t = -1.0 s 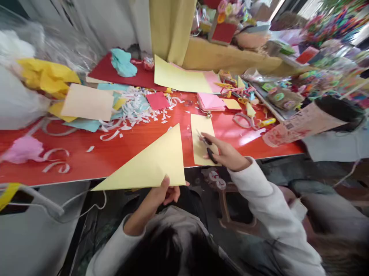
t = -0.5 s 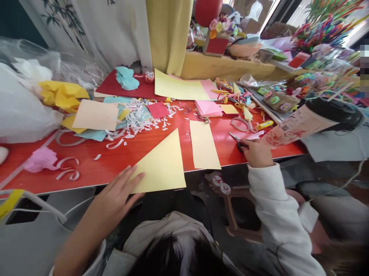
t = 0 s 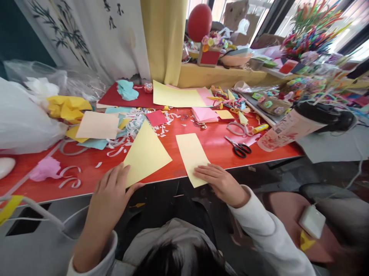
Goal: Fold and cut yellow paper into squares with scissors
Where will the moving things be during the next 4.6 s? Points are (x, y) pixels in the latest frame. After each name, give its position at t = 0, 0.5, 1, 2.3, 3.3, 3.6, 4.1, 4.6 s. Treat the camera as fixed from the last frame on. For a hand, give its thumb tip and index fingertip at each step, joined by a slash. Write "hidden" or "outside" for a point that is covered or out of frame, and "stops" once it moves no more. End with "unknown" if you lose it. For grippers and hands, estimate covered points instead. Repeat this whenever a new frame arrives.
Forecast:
large folded yellow paper sheet: (145, 156) (146, 156) (147, 161) (161, 157) (176, 156) (176, 159) (174, 155) (176, 157)
narrow yellow paper strip: (193, 157) (208, 155) (191, 150) (122, 119) stops
left hand: (142, 187)/(129, 166) (135, 182)/(131, 166) (125, 184)/(121, 167) (138, 186)/(137, 171) (149, 163)/(146, 169) (150, 175)/(152, 173) (150, 162)/(145, 163) (152, 161)/(150, 152)
right hand: (210, 178)/(192, 174) (234, 170)/(220, 164) (202, 173)/(191, 162) (180, 191)/(168, 177) (197, 176)/(196, 168) (203, 169)/(198, 163) (202, 153)/(203, 152) (187, 164)/(182, 157)

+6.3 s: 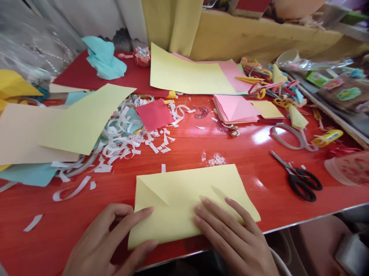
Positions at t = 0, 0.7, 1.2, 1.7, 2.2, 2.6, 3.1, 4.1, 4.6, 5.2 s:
large folded yellow paper sheet: (190, 203) (189, 201) (189, 200) (189, 200) (190, 202) (191, 203) (195, 204) (195, 211) (194, 243) outside
left hand: (150, 238)/(146, 209) (155, 248)/(171, 221) (157, 245)/(170, 218) (178, 235)/(178, 215) (200, 261)/(199, 232) (223, 275)/(218, 235) outside/(168, 256) outside/(149, 271) outside/(201, 253) outside/(120, 263)
right hand: (220, 245)/(195, 221) (215, 236)/(193, 219) (211, 233)/(193, 219) (201, 258)/(193, 218) (228, 254)/(207, 222) (239, 249)/(220, 226) (261, 246)/(239, 232) (275, 240)/(256, 232) (273, 238)/(257, 233) unknown

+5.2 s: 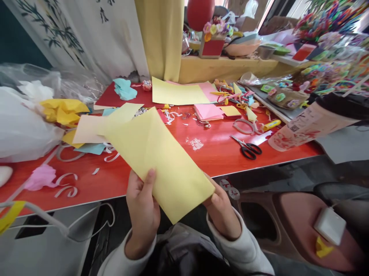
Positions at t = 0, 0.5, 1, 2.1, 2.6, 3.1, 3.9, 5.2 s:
large folded yellow paper sheet: (159, 161) (161, 174) (184, 188) (186, 198) (185, 203) (185, 205) (191, 193) (189, 169)
left hand: (154, 170)/(147, 157) (153, 179)/(149, 170) (166, 192)/(182, 182) (176, 187)/(176, 179) (171, 186)/(172, 181) (172, 188)/(174, 182) (177, 195)/(175, 211) (180, 191)/(181, 203)
right hand: (211, 197)/(194, 171) (197, 180)/(190, 172) (198, 178)/(190, 177) (197, 182)/(189, 181) (196, 186)/(187, 186) (195, 188)/(186, 186) (204, 180)/(197, 181) (189, 195)/(186, 203)

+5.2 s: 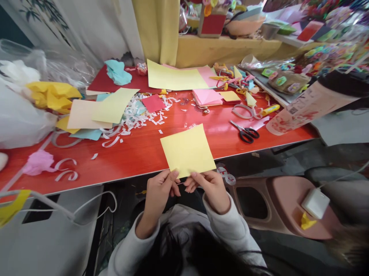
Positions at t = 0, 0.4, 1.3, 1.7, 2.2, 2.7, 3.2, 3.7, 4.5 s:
large folded yellow paper sheet: (187, 151) (194, 157) (186, 168) (181, 175) (186, 169) (174, 160) (165, 161) (166, 162) (160, 156)
left hand: (180, 172)/(180, 183) (178, 168)/(174, 181) (163, 166)/(159, 180) (153, 163)/(155, 175) (150, 171)/(140, 155) (162, 180)/(160, 178) (152, 179)/(158, 181) (174, 173)/(179, 179) (167, 167)/(176, 175)
right hand: (188, 174)/(185, 182) (182, 182)/(182, 188) (173, 199)/(176, 205) (175, 204)/(178, 211) (195, 185)/(192, 195) (203, 170)/(198, 177) (241, 138)/(242, 131) unknown

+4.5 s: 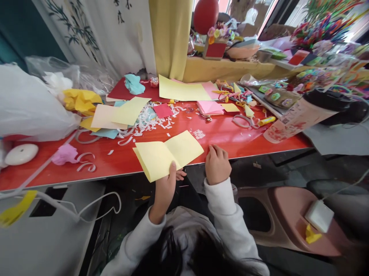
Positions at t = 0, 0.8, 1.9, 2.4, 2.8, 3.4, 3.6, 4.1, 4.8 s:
large folded yellow paper sheet: (169, 154) (132, 125) (153, 160) (156, 158) (160, 158) (169, 161) (169, 161) (168, 161) (174, 162)
black-handled scissors: hidden (157, 154) (196, 155) (218, 177) (182, 202) (181, 199) stops
left hand: (175, 163)/(182, 173) (140, 118)/(154, 127) (156, 170)/(161, 175) (161, 170)/(164, 174) (163, 171)/(169, 184) (169, 174)/(171, 193) (170, 174)/(171, 193) (170, 173)/(171, 191) (175, 176)/(176, 185)
right hand: (215, 152)/(211, 147) (191, 152)/(193, 143) (195, 161)/(200, 152) (213, 177)/(211, 161) (180, 215)/(170, 196) (180, 208)/(172, 196) (179, 207)/(171, 194) (172, 203)/(174, 197) (175, 198)/(173, 195)

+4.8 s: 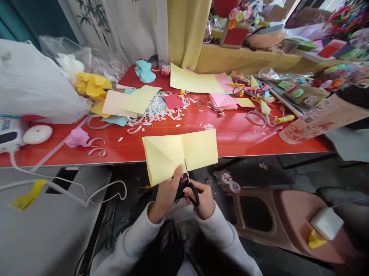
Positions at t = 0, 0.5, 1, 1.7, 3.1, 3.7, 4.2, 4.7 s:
large folded yellow paper sheet: (182, 153) (188, 157) (181, 146) (183, 147) (183, 159) stops
black-handled scissors: (190, 186) (193, 182) (188, 163) (196, 161) (203, 172) (203, 170) (201, 167) (200, 167)
left hand: (182, 167)/(183, 176) (186, 169)/(187, 178) (180, 160)/(180, 170) (143, 160)/(168, 161) (177, 160)/(187, 145) stops
right hand: (182, 188)/(180, 185) (184, 183)/(186, 188) (178, 167)/(184, 175) (186, 166)/(194, 172) (199, 176)/(202, 183) (199, 175)/(199, 183) (191, 177)/(201, 177) (190, 174)/(197, 176)

